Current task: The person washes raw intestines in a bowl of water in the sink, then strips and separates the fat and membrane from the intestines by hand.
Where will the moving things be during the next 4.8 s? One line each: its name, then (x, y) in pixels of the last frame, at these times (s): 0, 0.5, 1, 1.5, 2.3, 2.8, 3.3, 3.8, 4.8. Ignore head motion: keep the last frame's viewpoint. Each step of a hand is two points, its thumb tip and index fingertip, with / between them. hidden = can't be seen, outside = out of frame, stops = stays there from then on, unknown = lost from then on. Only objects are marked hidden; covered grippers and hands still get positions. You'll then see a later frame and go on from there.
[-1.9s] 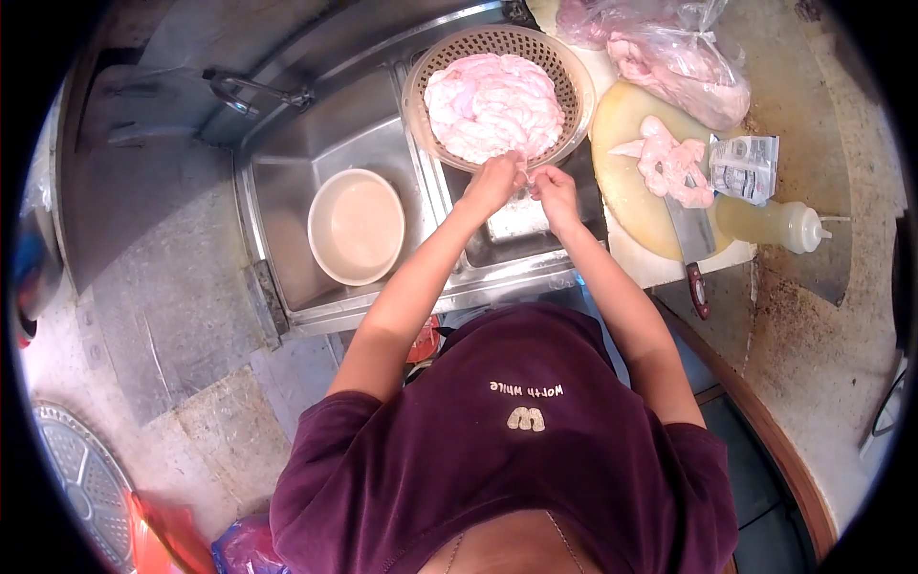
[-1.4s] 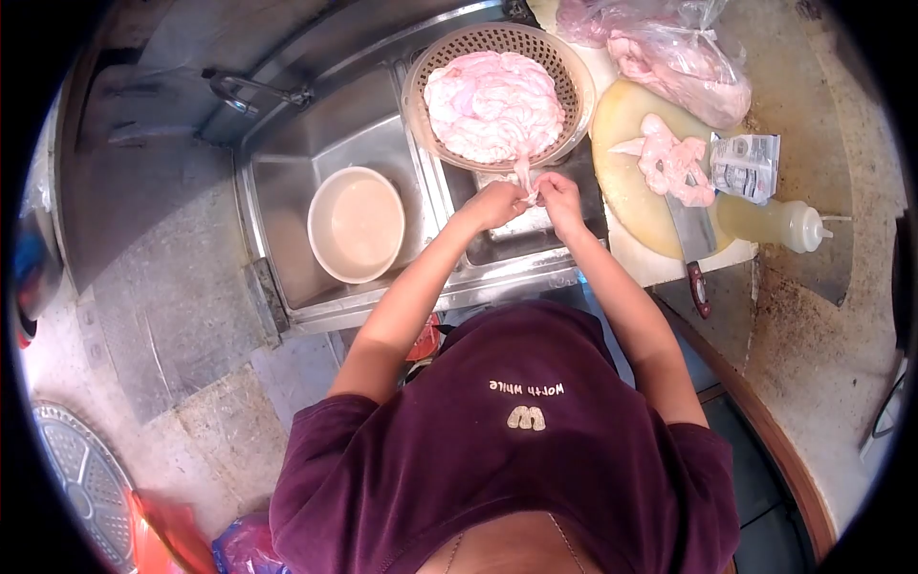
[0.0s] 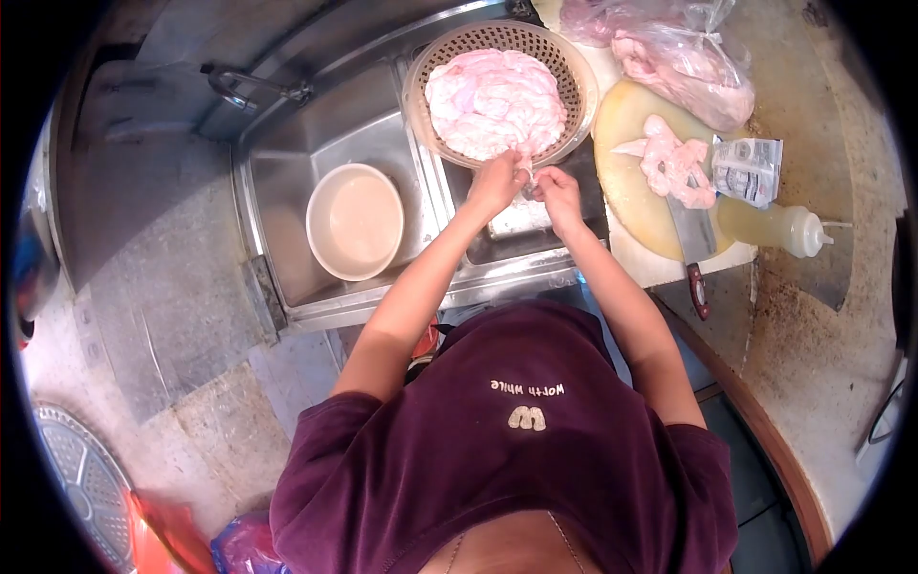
left hand: (524, 174)/(515, 161) (532, 193)/(530, 184) (522, 191)/(529, 183) (517, 187)/(527, 175) (518, 192)/(526, 182) (519, 190)/(522, 180) (528, 158)/(513, 158) (507, 106)/(514, 121) (532, 146)/(522, 150)

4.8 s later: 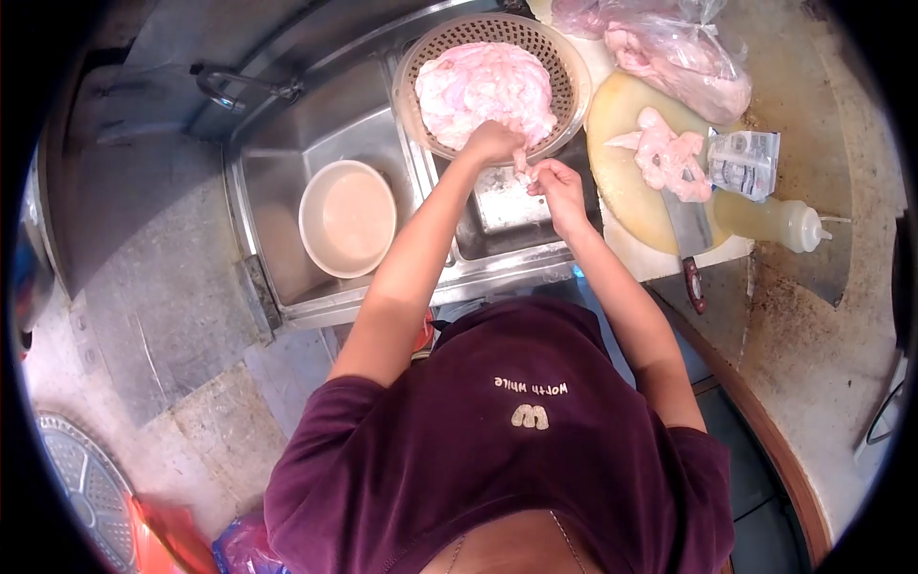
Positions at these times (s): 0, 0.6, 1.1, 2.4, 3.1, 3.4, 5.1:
long pink raw intestine: (521, 161) (540, 150) (539, 145) (553, 150) outside outside hidden
left hand: (524, 140)/(514, 144) (523, 156)/(526, 156) (514, 170)/(520, 164) (531, 123)/(536, 103) (518, 21)/outside (509, 42)/(516, 41) unknown
right hand: (538, 169)/(530, 174) (552, 139)/(544, 144) (547, 124)/(542, 128) (582, 139)/(577, 152) unknown

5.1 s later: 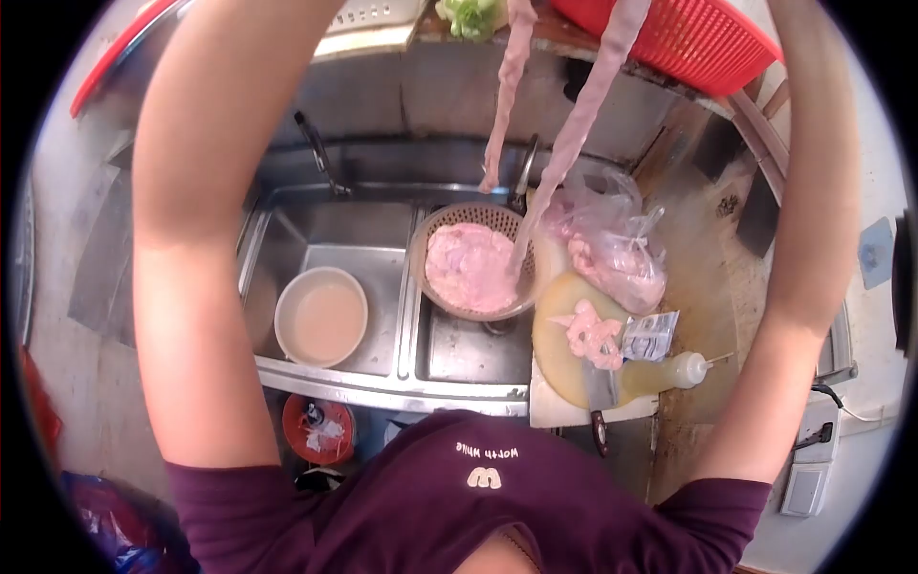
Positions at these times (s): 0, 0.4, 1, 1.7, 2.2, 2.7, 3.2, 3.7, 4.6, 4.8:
long pink raw intestine: hidden (559, 166) (567, 164) (564, 163) (572, 176) (557, 179) (574, 177) (572, 175) (579, 193) (516, 232)

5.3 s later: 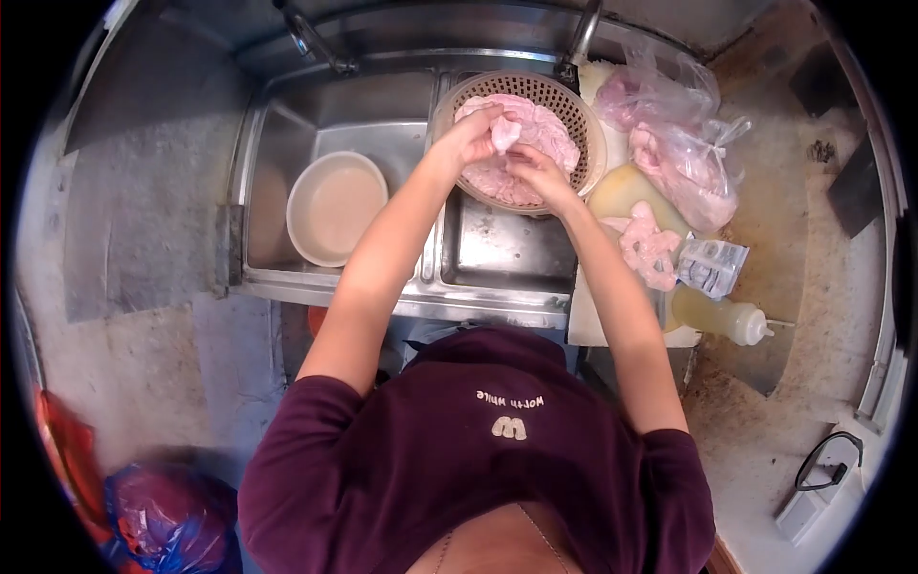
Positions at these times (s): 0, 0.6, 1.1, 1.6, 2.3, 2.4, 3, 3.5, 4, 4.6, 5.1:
long pink raw intestine: (505, 136) (529, 138) (527, 134) (537, 135) (527, 150) (518, 167) (484, 213) (482, 207) (492, 192) (496, 182) (512, 167)
left hand: (501, 105)/(511, 112) (506, 94)/(525, 103) (515, 96)/(539, 106) (510, 99)/(535, 106) (492, 115)/(514, 119) (483, 137)/(502, 139) (460, 171)/(480, 173) (456, 168)/(478, 169) (465, 159)/(489, 162) (464, 141)/(488, 141) (442, 132)/(464, 132)
right hand: (510, 164)/(506, 151) (550, 153)/(545, 158) (549, 148)/(544, 150) (546, 148)/(538, 148) (547, 162)/(547, 163) (540, 172)/(540, 171) (505, 227)/(507, 222) (498, 225)/(502, 208) (515, 210)/(511, 207) (531, 210)/(538, 206) (598, 150)/(589, 160)

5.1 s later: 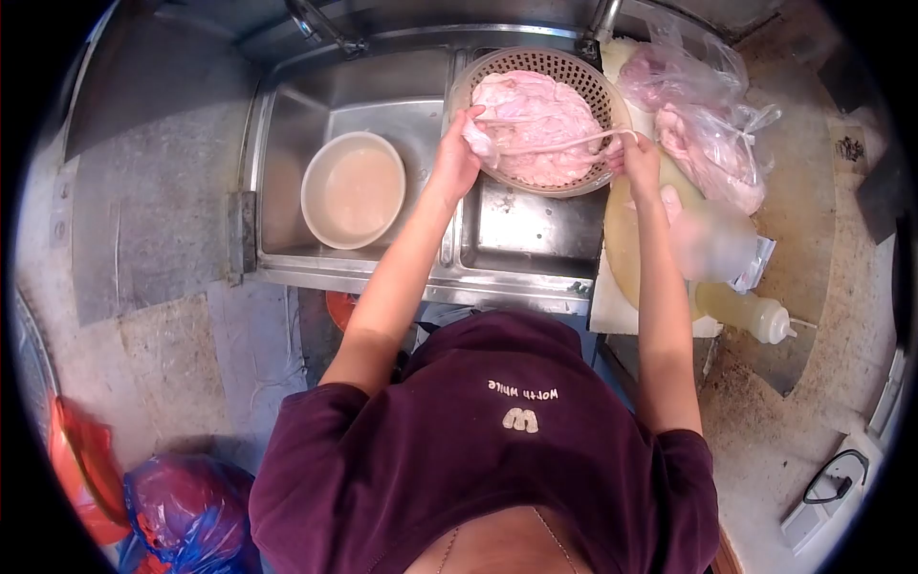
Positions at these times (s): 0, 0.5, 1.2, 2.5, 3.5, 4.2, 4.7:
long pink raw intestine: (534, 148) (502, 145) (521, 173) (573, 211) (545, 208) (551, 205) (541, 204)
left hand: (458, 111)/(482, 111) (484, 114)/(506, 113) (494, 127)/(514, 132) (502, 80)/(509, 86) (546, 202)/(552, 208) (551, 196)/(562, 196) (537, 198)/(546, 199)
right hand: (624, 132)/(614, 142) (521, 158)/(516, 157) (548, 173)/(550, 171) (599, 215)/(594, 221) (553, 208)/(557, 198) (565, 199)/(556, 191) (557, 201)/(548, 200)

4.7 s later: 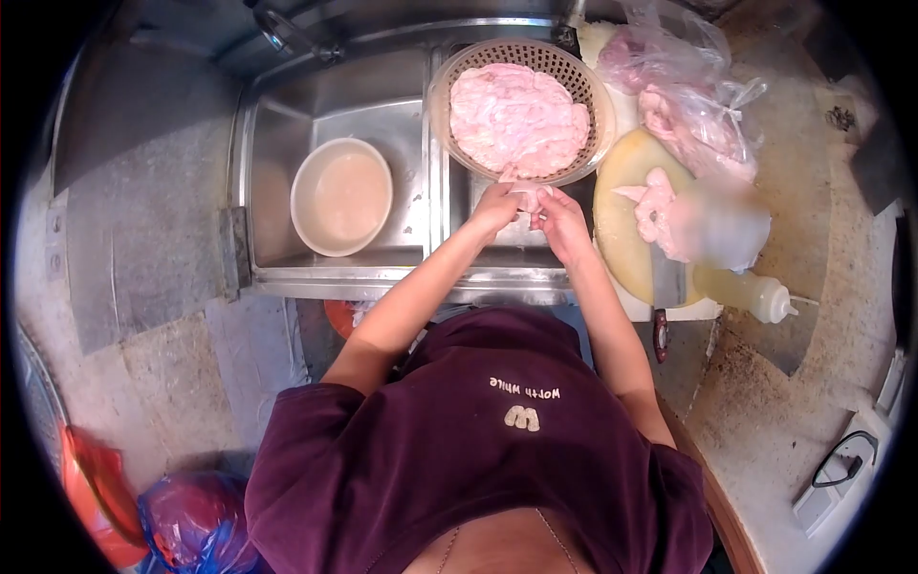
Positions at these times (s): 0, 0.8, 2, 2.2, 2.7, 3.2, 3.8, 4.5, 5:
long pink raw intestine: (526, 197) (538, 213) (524, 229) (523, 208) (520, 219) (525, 208) (528, 208) stops
left hand: (522, 191)/(532, 192) (536, 227)/(540, 219) (529, 221)/(533, 213) (524, 219)/(527, 201) (516, 218)/(521, 217) (520, 205)/(526, 204) (526, 217)/(529, 214) (532, 204)/(542, 202) (531, 197)/(541, 191)
right hand: (542, 193)/(533, 193) (551, 205)/(543, 196) (531, 206)/(526, 200) (536, 201)/(527, 195) (526, 218)/(517, 218) (532, 213)/(525, 216) (541, 204)/(536, 200) (550, 203)/(542, 199) (544, 204)/(537, 204)

